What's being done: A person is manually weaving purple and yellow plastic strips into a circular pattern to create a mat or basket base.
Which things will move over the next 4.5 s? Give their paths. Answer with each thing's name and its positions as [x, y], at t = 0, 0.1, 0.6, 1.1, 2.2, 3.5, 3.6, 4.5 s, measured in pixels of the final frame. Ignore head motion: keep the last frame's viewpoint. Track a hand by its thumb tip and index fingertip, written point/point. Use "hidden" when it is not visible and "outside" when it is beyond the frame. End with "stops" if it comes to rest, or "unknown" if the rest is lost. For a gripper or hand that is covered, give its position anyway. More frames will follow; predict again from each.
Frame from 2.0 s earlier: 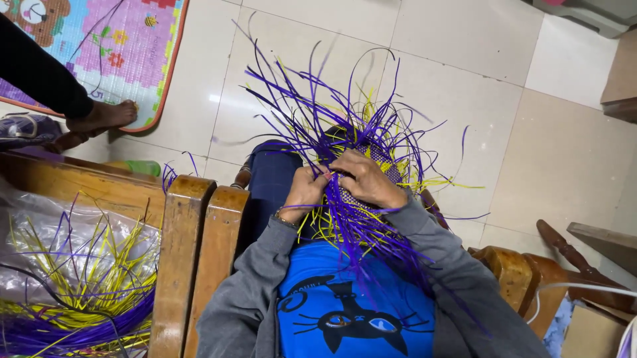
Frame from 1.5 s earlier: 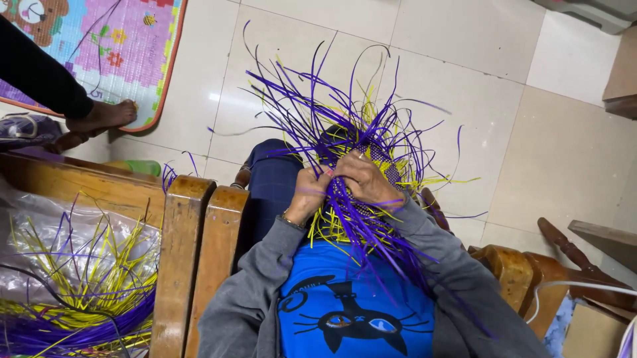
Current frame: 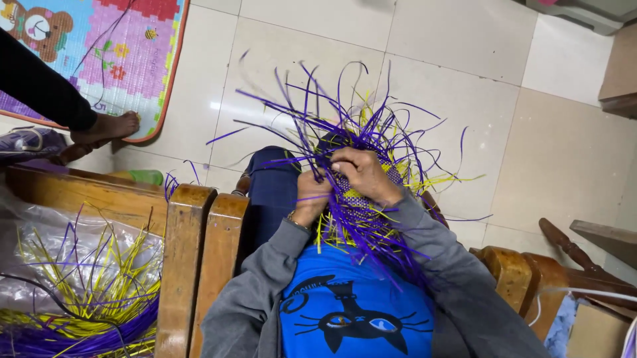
left hand: [331, 173]/[332, 178] [335, 169]/[333, 176] [335, 169]/[336, 176] [333, 176]/[336, 184] [335, 173]/[334, 180] [342, 172]/[341, 168] [341, 173]/[340, 170] [333, 180]/[329, 183]
right hand: [336, 163]/[328, 160] [345, 171]/[335, 166] [343, 178]/[336, 179] [347, 167]/[339, 167] [345, 168]/[338, 165] [343, 170]/[337, 168] [343, 172]/[336, 166] [341, 176]/[332, 170]

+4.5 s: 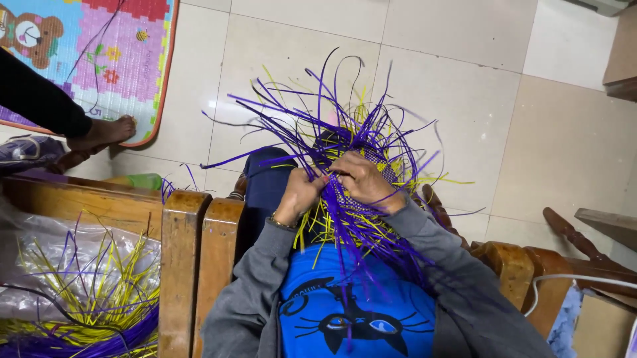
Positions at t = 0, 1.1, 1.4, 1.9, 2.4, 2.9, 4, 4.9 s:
right hand: [337, 175]/[328, 169] [332, 177]/[328, 176] [339, 171]/[333, 170] [335, 174]/[331, 175] [337, 170]/[339, 175] [350, 200]/[342, 215] [310, 246]/[310, 229] [339, 176]/[328, 176]

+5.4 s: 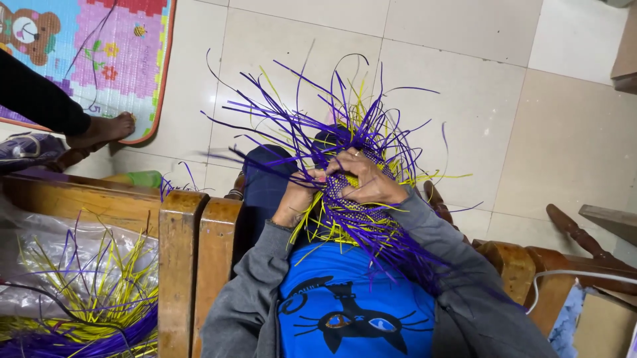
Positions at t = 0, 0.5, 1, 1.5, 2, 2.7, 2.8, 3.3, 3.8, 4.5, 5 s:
right hand: [336, 189]/[329, 174] [329, 178]/[325, 178] [328, 167]/[324, 171] [333, 179]/[331, 180] [330, 171]/[331, 170] [330, 175]/[323, 174] [336, 168]/[331, 166] [340, 190]/[338, 200] [341, 172]/[333, 167] [314, 242]/[300, 223] [323, 175]/[316, 171]

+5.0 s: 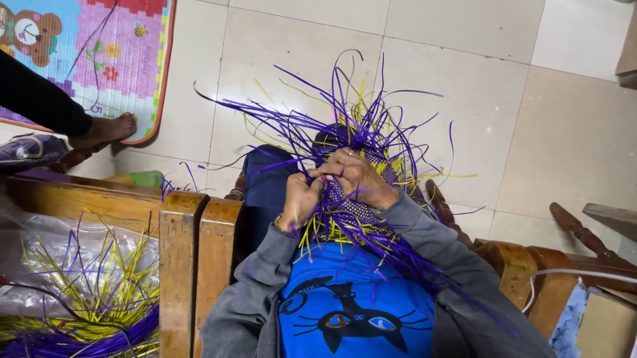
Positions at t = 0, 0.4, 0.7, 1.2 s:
right hand: [323, 175]/[316, 171] [330, 171]/[329, 172] [339, 174]/[328, 168] [331, 173]/[326, 167]

